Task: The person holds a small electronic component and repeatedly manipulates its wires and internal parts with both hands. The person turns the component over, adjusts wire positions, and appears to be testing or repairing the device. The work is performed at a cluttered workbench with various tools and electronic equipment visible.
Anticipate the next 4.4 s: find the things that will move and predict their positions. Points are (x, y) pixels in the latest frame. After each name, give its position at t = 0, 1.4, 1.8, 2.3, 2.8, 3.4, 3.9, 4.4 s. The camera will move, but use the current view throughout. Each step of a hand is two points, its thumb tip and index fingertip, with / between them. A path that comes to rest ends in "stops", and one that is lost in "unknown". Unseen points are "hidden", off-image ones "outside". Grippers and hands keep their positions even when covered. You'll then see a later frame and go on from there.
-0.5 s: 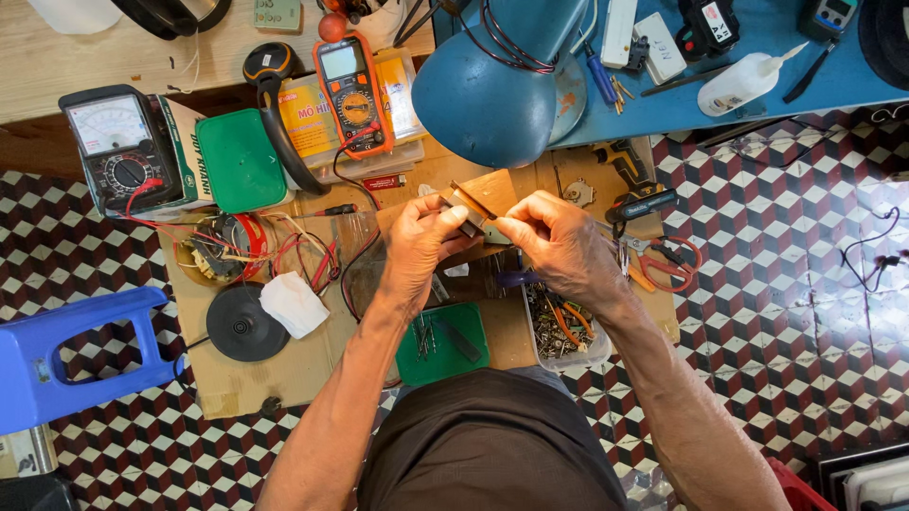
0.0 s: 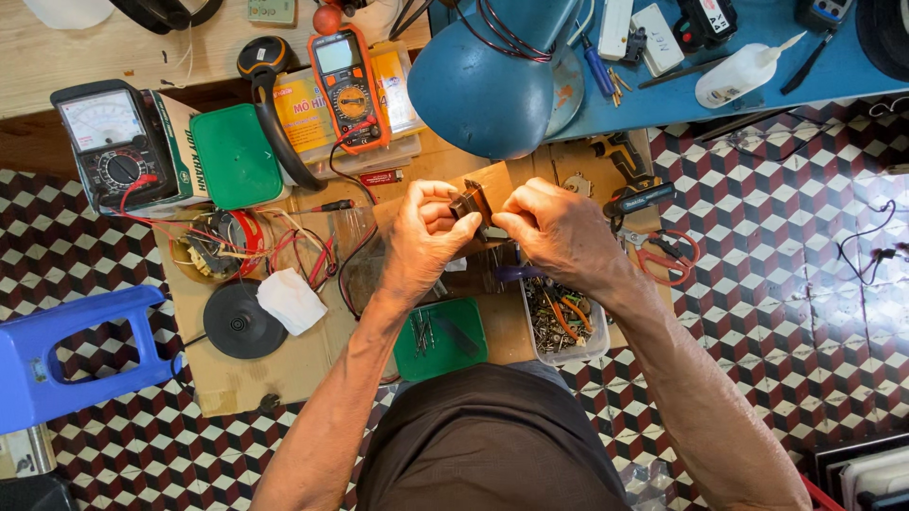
small transformer bobbin with copper wire: (472, 204) (478, 239) (477, 243) (479, 244) (491, 250) (492, 251) (483, 235) (466, 197)
left hand: (474, 219)/(453, 195) (471, 238)/(469, 215) (475, 243)/(472, 218) (474, 251)/(473, 220) (482, 275)/(488, 229) (482, 271)/(490, 229) (481, 258)/(473, 217) (448, 199)/(453, 194)
right hand: (501, 219)/(511, 218) (490, 198)/(502, 191) (484, 205)/(496, 198) (488, 203)/(500, 196) (498, 204)/(520, 208) (502, 203)/(512, 206) (498, 209)/(498, 220) (516, 213)/(516, 219)

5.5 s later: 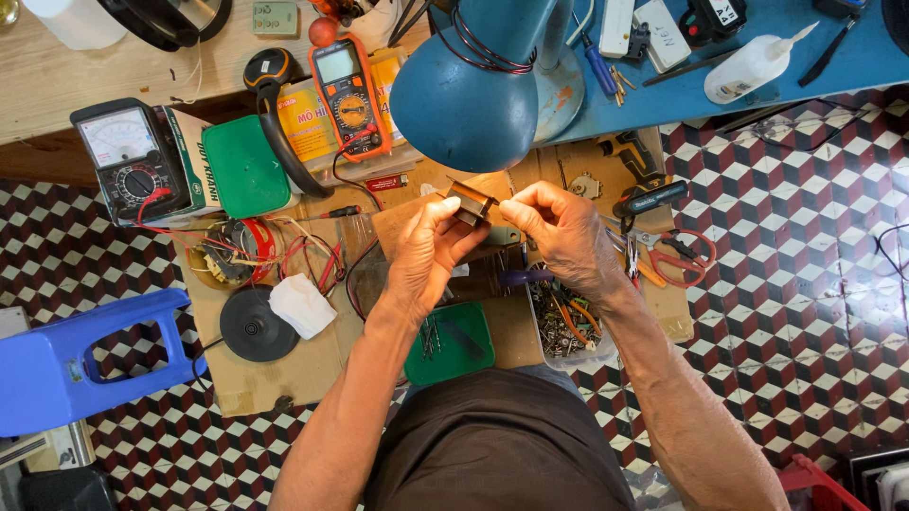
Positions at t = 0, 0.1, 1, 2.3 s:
left hand: (450, 203)/(460, 199) (450, 204)/(457, 199) (477, 212)/(454, 187) (480, 229)/(469, 194)

